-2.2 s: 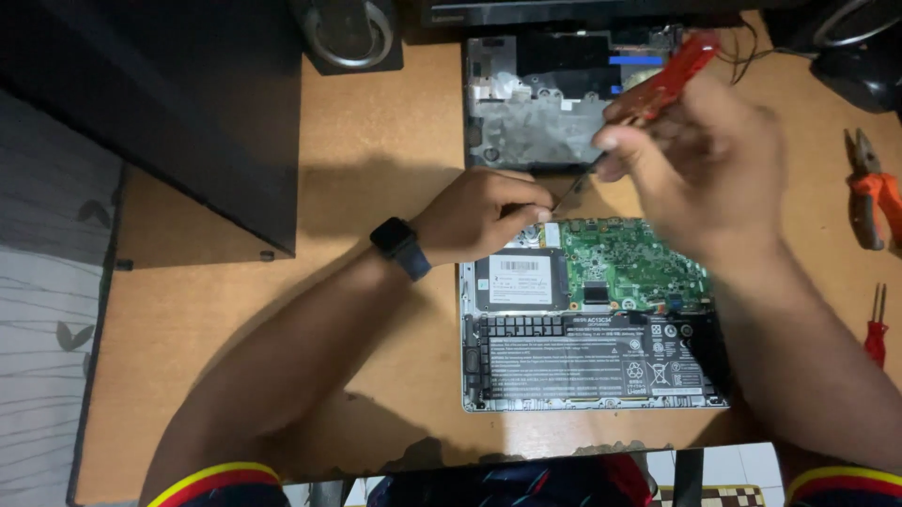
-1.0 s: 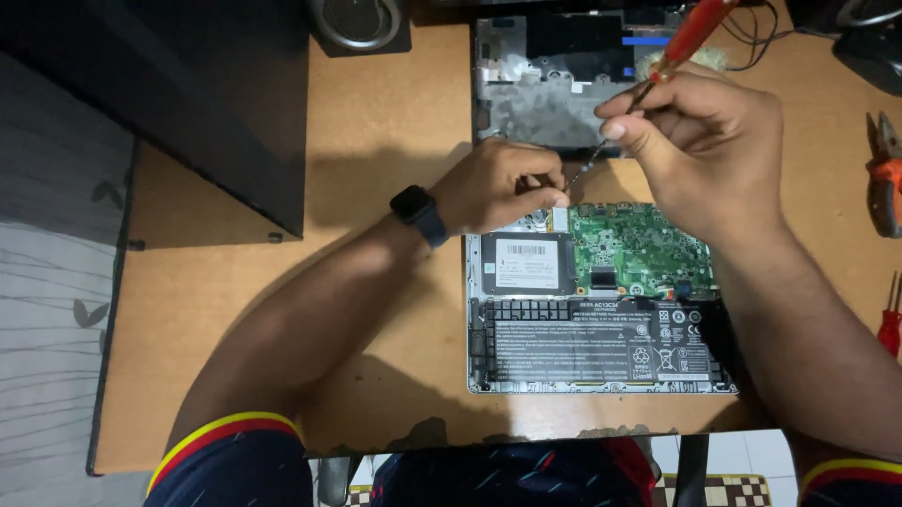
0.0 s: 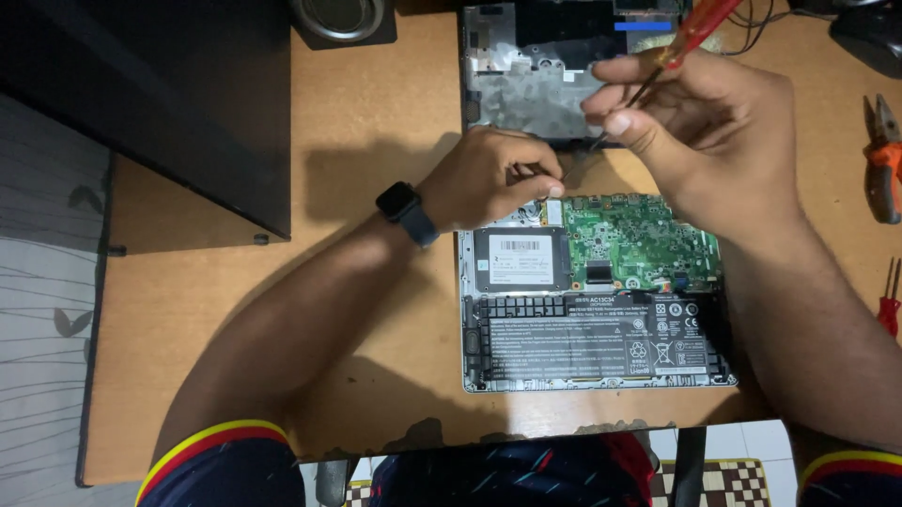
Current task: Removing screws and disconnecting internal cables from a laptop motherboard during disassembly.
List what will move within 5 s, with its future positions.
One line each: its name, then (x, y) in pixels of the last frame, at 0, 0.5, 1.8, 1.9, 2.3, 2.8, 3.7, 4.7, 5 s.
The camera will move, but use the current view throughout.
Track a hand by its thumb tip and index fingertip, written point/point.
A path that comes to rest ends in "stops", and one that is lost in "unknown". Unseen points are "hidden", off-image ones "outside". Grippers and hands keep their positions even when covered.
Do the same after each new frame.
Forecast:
long red-handled screwdriver: (657, 73) (658, 63) (581, 207) (574, 218) (513, 246) (510, 265) (629, 155) (522, 213) (498, 203)
left hand: (561, 186)/(559, 186) (562, 185)/(563, 184) (528, 193)/(545, 196) (532, 192)/(545, 197) (538, 193)/(528, 201) (534, 198)/(544, 200) (539, 196)/(544, 199) (519, 262)/(547, 190) (468, 219)/(490, 199)
right hand: (601, 120)/(605, 81) (609, 111)/(620, 96) (588, 208)/(562, 202) (579, 218)/(555, 206) (511, 247)/(510, 244) (513, 269)/(506, 266) (612, 178)/(608, 162) (527, 223)/(524, 216) (601, 142)/(589, 129)

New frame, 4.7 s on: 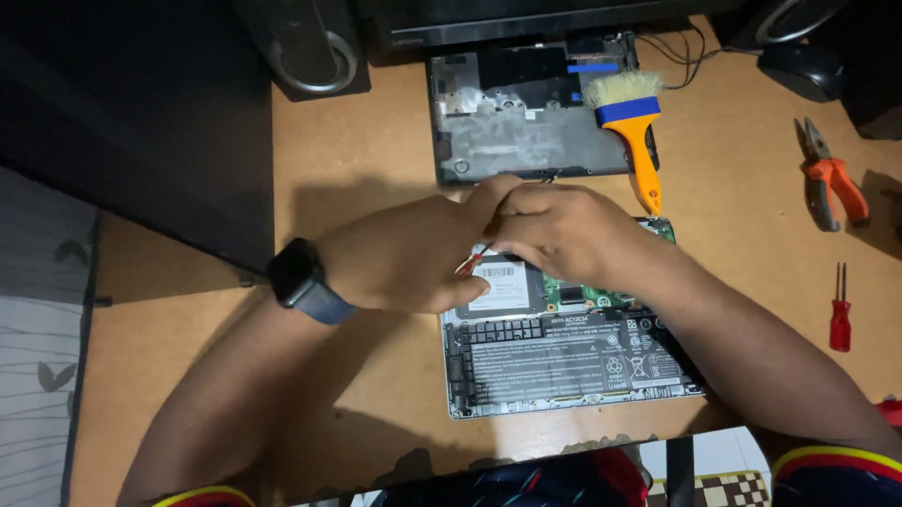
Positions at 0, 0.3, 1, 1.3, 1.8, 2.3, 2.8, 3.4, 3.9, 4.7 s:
long red-handled screwdriver: (490, 242) (467, 234) (460, 229) (462, 236) (462, 237) (454, 229) (460, 229) (456, 249) (454, 250) (451, 258)
left hand: (489, 288)/(510, 220) (440, 250)/(460, 231) (417, 260)/(434, 242) (423, 264)/(446, 238) (428, 263)/(449, 236) (423, 258)/(446, 233) (424, 261)/(446, 238) (431, 251)/(457, 242) (430, 261)/(456, 250) (444, 265)/(464, 250)
right hand: (497, 250)/(494, 245) (553, 175)/(544, 164) (661, 90)/(655, 75) (745, 74)/(734, 53) (696, 96)/(691, 81) (620, 146)/(609, 140) (620, 155)/(610, 147) (535, 221)/(539, 216) (526, 225)/(532, 229) (530, 225)/(532, 226)

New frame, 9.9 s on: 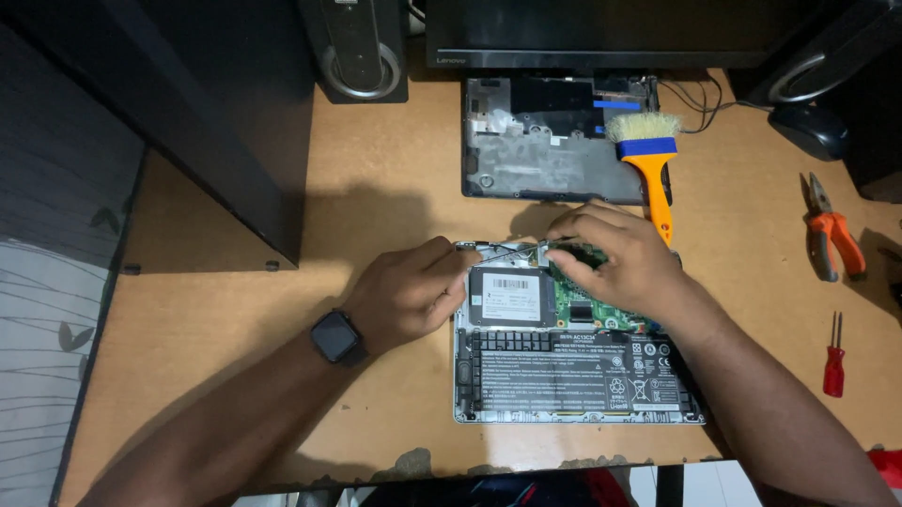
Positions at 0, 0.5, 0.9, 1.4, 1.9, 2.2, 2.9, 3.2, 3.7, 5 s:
long red-handled screwdriver: (476, 263) (479, 272) (481, 268) (485, 269) (486, 267) (484, 266) (490, 270) (490, 270) (487, 271) (499, 192)
left hand: (459, 273)/(480, 259) (463, 273)/(483, 260) (463, 274)/(480, 263) (464, 276)/(482, 264) (465, 275)/(483, 259) (461, 273)/(482, 263) (470, 283)/(490, 262) (469, 283)/(488, 260) (467, 280)/(483, 263) (552, 241)/(546, 228)
right hand: (549, 248)/(551, 240) (549, 254)/(552, 250) (550, 254)/(552, 250) (550, 258)/(551, 250) (550, 253)/(550, 245) (548, 257)/(551, 252) (550, 265)/(556, 257) (555, 266)/(559, 259) (556, 266)/(554, 261) (564, 248)/(561, 234)

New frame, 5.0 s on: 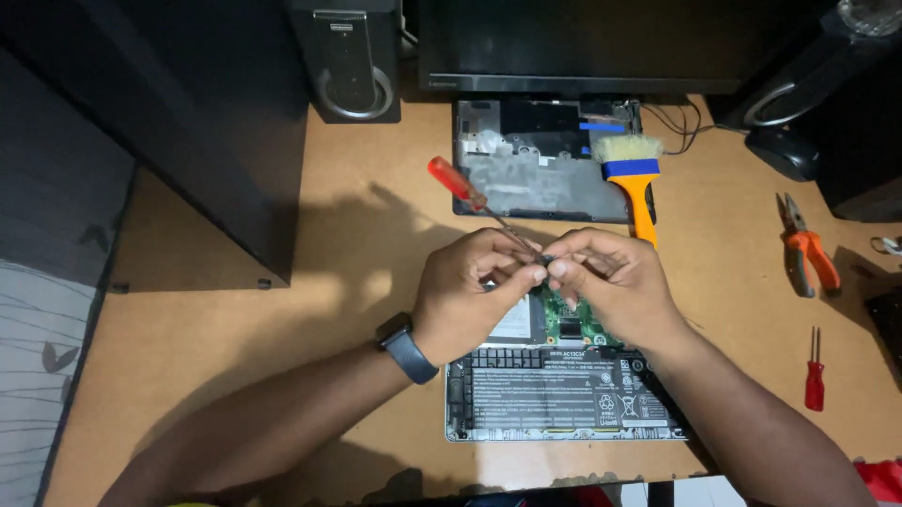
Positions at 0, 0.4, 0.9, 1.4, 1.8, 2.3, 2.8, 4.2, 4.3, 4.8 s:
long red-handled screwdriver: (488, 213) (500, 193) (502, 191) (504, 203) (511, 210) (504, 223) (504, 225) (637, 224) (672, 223) (746, 184)
left hand: (539, 261)/(534, 248) (538, 258)/(539, 246) (539, 261)/(538, 249) (541, 263)/(538, 252) (541, 266)/(544, 256) (528, 245)/(542, 230) (527, 247)/(539, 231) (632, 244)/(613, 261) (656, 238)/(629, 258) (671, 218)/(676, 218)
right hand: (552, 267)/(548, 253) (554, 261)/(549, 251) (551, 263)/(549, 255) (554, 271)/(552, 258) (554, 273)/(552, 267) (553, 276)/(550, 264) (549, 280)/(544, 264) (743, 250)/(763, 158) (705, 246)/(723, 152) (777, 170)/(776, 138)

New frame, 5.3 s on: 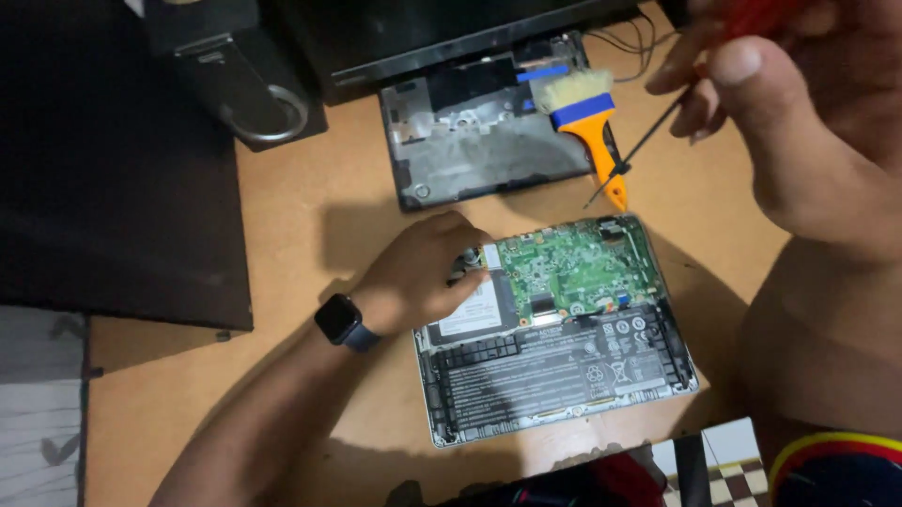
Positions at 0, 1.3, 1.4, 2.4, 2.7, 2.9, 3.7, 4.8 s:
long red-handled screwdriver: (691, 90) (663, 130) (662, 130) (677, 134) (661, 145) (658, 144) (643, 104) (701, 108)
small white wireless card with wires: (490, 256) (486, 238) (483, 232) (481, 232) (483, 239) (484, 237) (485, 232) hidden
left hand: (488, 271)/(491, 241) (486, 249)/(481, 228) (484, 246)/(473, 227) (438, 245)/(434, 256) (446, 239)/(434, 262) (466, 247)/(465, 253) (464, 229)/(467, 232) (607, 196)/(607, 204)
right hand: (729, 51)/outside (679, 113)/(680, 52) (675, 115)/(672, 59) (688, 112)/(668, 66) (672, 111)/(651, 76) (681, 110)/(655, 68) (653, 76)/(660, 43) (709, 94)/(725, 22)

